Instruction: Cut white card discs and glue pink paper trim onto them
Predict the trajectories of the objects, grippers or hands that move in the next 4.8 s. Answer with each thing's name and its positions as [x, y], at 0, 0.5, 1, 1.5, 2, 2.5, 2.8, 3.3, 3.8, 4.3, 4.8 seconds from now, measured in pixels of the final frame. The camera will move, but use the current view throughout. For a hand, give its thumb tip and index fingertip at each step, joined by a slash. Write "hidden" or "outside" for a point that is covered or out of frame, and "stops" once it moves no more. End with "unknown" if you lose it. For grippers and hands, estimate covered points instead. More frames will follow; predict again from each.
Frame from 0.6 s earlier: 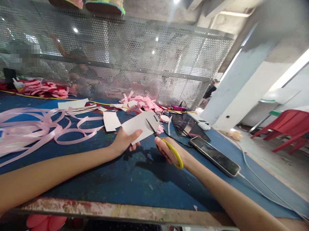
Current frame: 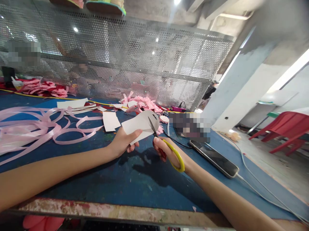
white card with rounded tab: [139, 126] [134, 124] [136, 127] [137, 132] stops
left hand: [143, 129]/[140, 132] [138, 126]/[136, 129] [141, 129]/[138, 134] [143, 134]/[141, 137] [142, 134]/[140, 138] [142, 135]/[140, 139] [143, 134]/[141, 138] [142, 132]/[139, 135] [141, 134]/[138, 137] stops

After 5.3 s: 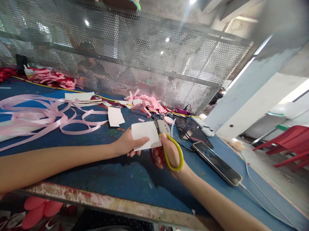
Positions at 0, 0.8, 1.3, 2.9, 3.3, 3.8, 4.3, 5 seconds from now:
yellow and red handled scissors: [163, 141] [177, 127] [162, 142] [170, 132] [170, 131] [168, 137] stops
white card with rounded tab: [146, 135] [150, 145] [145, 151] stops
large white rectangular card: [115, 117] [115, 117] [115, 117] [116, 110] [135, 112] [142, 113] [147, 118] [145, 118]
half-round red and white card offcut: [164, 127] [158, 135] [155, 139] [132, 124] [132, 124] hidden hidden hidden
left hand: [151, 138]/[148, 139] [150, 144]/[151, 136] [145, 137]/[153, 132] [119, 113]/[115, 111] [132, 108]/[129, 111] [138, 108]/[128, 114] [143, 113]/[137, 119] [142, 113]/[136, 119]
right hand: [160, 131]/[157, 151] [165, 131]/[170, 132] [162, 145]/[159, 135] [167, 130]/[171, 128] [166, 130]/[166, 138] [167, 137]/[163, 145] [172, 134]/[162, 147] [167, 138]/[166, 149]

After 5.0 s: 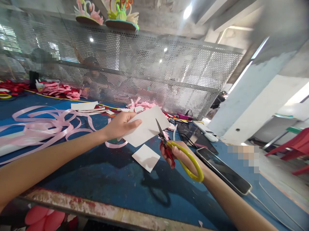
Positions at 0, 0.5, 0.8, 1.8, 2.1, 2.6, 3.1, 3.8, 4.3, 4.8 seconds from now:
yellow and red handled scissors: [168, 146] [168, 145] [168, 145] [168, 146] [168, 148] [167, 148] [167, 148] [166, 147] [163, 149] [166, 153]
large white rectangular card: [146, 126] [144, 126] [144, 125] [145, 129] [146, 130] [146, 135] [146, 134] [145, 133] [145, 133] [146, 142]
left hand: [142, 121]/[137, 127] [141, 121]/[136, 126] [141, 121]/[136, 126] [144, 124]/[140, 128] [145, 125]/[142, 129] [147, 128]/[143, 132] [146, 127]/[144, 131] [145, 127]/[143, 131] [144, 126]/[140, 130] [148, 134]/[145, 137]
right hand: [167, 145]/[167, 156] [166, 146]/[169, 157] [163, 142]/[168, 156] [164, 144]/[165, 158] [171, 146]/[164, 161] [167, 143]/[162, 160] [164, 144]/[164, 160] [161, 143]/[165, 161] [164, 148]/[154, 160] [167, 146]/[157, 168]

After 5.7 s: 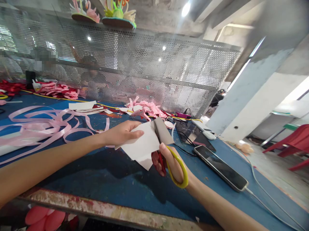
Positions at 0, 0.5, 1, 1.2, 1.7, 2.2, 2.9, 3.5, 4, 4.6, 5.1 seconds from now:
yellow and red handled scissors: [164, 151] [165, 153] [169, 146] [166, 141] [180, 134] [160, 151] [160, 152] [162, 153] [164, 150] [165, 150] [169, 149]
large white rectangular card: [143, 142] [145, 151] [150, 149] [149, 127] [146, 123] [141, 123] [141, 123] [142, 126] [144, 128] [144, 131] [147, 136]
red-backed card offcut strip: hidden [169, 141] [177, 138] [177, 143] [176, 155] stops
left hand: [146, 135]/[145, 138] [150, 142]/[146, 145] [152, 140]/[148, 146] [146, 125]/[145, 121] [146, 127]/[142, 129] [145, 130]/[146, 146] [147, 132]/[149, 145] [149, 135]/[150, 149] [152, 136]/[150, 153] [153, 140]/[150, 158] [157, 145]/[153, 164]
right hand: [158, 142]/[157, 161] [162, 143]/[155, 163] [168, 132]/[165, 157] [164, 134]/[156, 147] [173, 130]/[167, 140] [160, 152]/[153, 159] [161, 154]/[155, 161] [159, 149]/[157, 163] [157, 145]/[157, 157] [160, 144]/[159, 163] [162, 142]/[154, 167]

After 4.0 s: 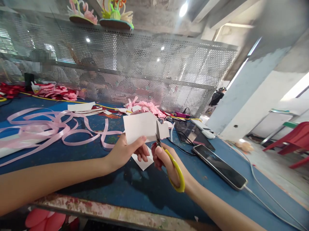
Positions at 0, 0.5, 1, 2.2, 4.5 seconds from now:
yellow and red handled scissors: [162, 150] [163, 150] [166, 149] [158, 147] [195, 128]
large white rectangular card: [141, 128] [142, 131] [145, 136] [140, 135] [114, 124]
small red-backed card offcut: hidden hidden [169, 137] [162, 135] [173, 150]
left hand: [149, 136]/[148, 153] [151, 140]/[148, 158] [155, 145]/[151, 164] [149, 142]/[147, 160] [132, 129]/[132, 128]
right hand: [154, 145]/[155, 157] [157, 144]/[158, 163] [159, 142]/[152, 167] [154, 138]/[153, 159] [181, 128]/[191, 127]

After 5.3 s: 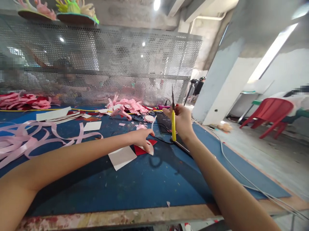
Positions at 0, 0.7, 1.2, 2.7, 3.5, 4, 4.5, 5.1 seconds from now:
yellow and red handled scissors: [173, 116] [174, 115] [155, 112] [133, 138] [126, 138] [121, 147] [125, 145] [129, 146]
white card with rounded tab: [122, 157] [122, 157] [121, 156] [112, 128] [102, 127] [110, 138] [108, 137] [101, 133]
left hand: [149, 153]/[153, 139] [195, 196]/[195, 186] [118, 159]/[118, 147] [113, 132]/[116, 127] [106, 128]/[110, 131] [114, 142]/[116, 145] [113, 142]/[115, 145] [107, 134]/[107, 143]
right hand: [162, 109]/[170, 113] [164, 110]/[169, 113] [149, 118]/[153, 116] [124, 142]/[134, 144] [120, 142]/[127, 149] [112, 157]/[111, 156] [121, 148]/[118, 157] [119, 145]/[132, 156]

